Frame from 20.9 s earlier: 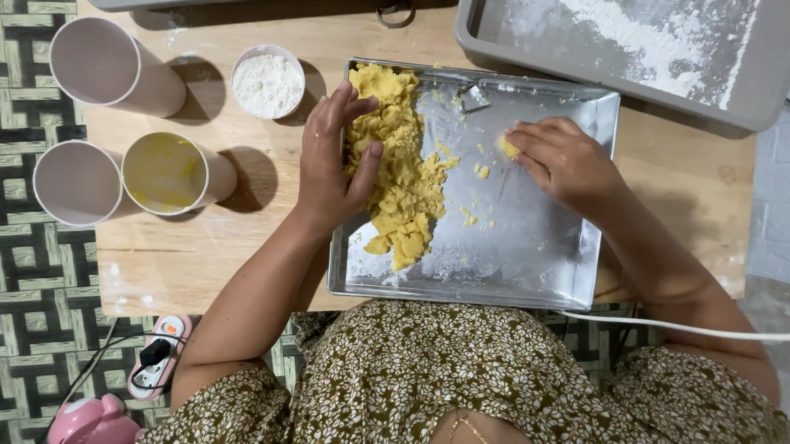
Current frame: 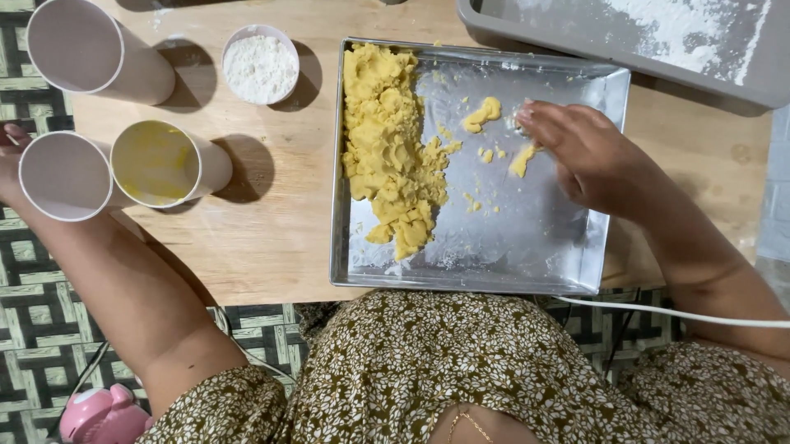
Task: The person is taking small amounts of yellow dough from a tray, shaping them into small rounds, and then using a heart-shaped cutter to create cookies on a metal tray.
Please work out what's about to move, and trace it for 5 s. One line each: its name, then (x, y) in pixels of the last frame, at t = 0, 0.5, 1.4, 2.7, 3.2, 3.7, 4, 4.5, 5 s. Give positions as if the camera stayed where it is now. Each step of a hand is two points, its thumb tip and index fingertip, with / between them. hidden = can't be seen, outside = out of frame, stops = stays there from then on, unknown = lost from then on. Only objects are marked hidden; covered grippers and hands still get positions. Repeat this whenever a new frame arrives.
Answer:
small metal cookie cutter: (521, 120) (531, 119) hidden (511, 124) (512, 145) (547, 160) (496, 150) (474, 158) (473, 170)
yellow dough cookie piece: hidden (531, 119) hidden hidden hidden (540, 160) (492, 152) (476, 158) (474, 172)
narrow yellow dough scrap: (523, 158) (523, 158) (454, 140) hidden hidden hidden hidden hidden hidden
right hand: (570, 142)/(525, 120) (550, 163)/(545, 138) (447, 145)/(433, 128) (520, 143)/(512, 125) (521, 162)/(512, 144) (566, 169)/(547, 143) (510, 147)/(498, 106) (498, 149)/(479, 112) (485, 158)/(475, 121)

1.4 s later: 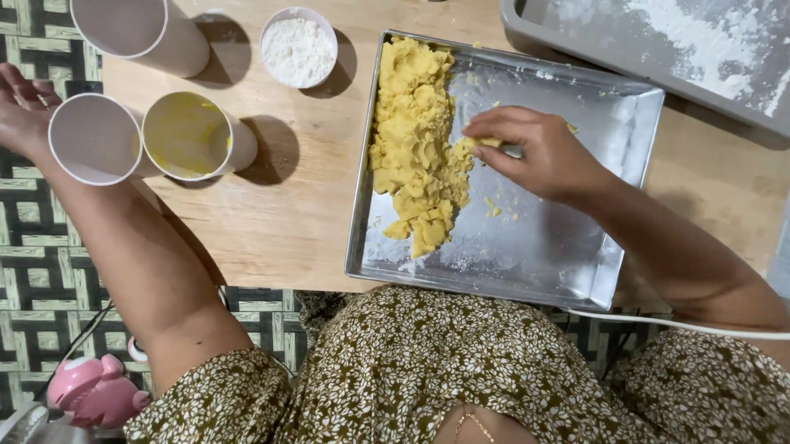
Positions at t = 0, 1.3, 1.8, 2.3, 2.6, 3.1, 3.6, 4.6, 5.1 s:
small metal cookie cutter: hidden (539, 133) (537, 154) (577, 172) (530, 157) (505, 163) (503, 174) stops
yellow dough cookie piece: hidden hidden hidden (570, 171) (525, 158) (507, 162) (504, 177) stops
right hand: (478, 147)/(465, 129) (547, 153)/(540, 134) (545, 171)/(538, 153) (597, 182)/(580, 154) (545, 155)/(537, 113) (530, 155)/(514, 117) (516, 164)/(510, 126) stops

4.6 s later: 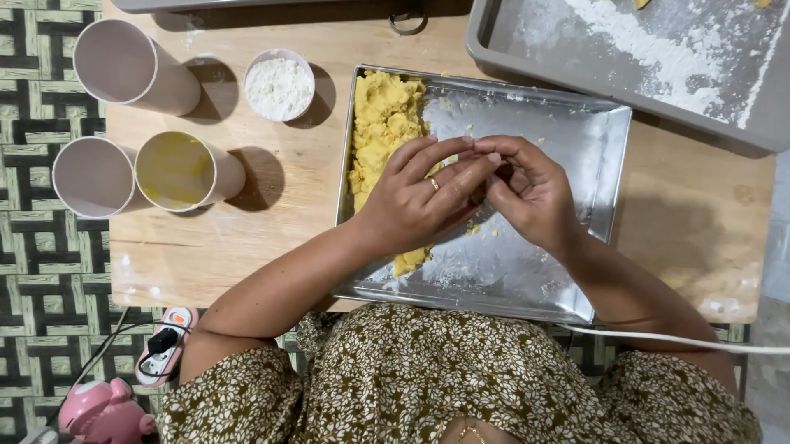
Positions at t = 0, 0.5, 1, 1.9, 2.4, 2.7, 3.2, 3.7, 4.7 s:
small metal cookie cutter: (477, 188) (478, 187) (479, 193) (481, 194) (483, 190) (487, 188) (485, 193) (446, 182) (364, 160)
yellow dough cookie piece: (476, 189) (476, 189) hidden hidden hidden hidden hidden (591, 92) outside
left hand: (482, 194)/(495, 160) (481, 198)/(491, 156) (483, 198)/(494, 161) (485, 202)/(496, 162) (484, 202)/(495, 160) (486, 203)/(494, 161) (486, 200)/(496, 167) (436, 210)/(406, 159) (379, 176)/(324, 126)
right hand: (488, 174)/(480, 144) (489, 177)/(481, 142) (484, 189)/(475, 149) (489, 179)/(481, 142) (489, 185)/(478, 143) (482, 196)/(476, 145) (485, 196)/(474, 144) (603, 90)/(599, 69) outside

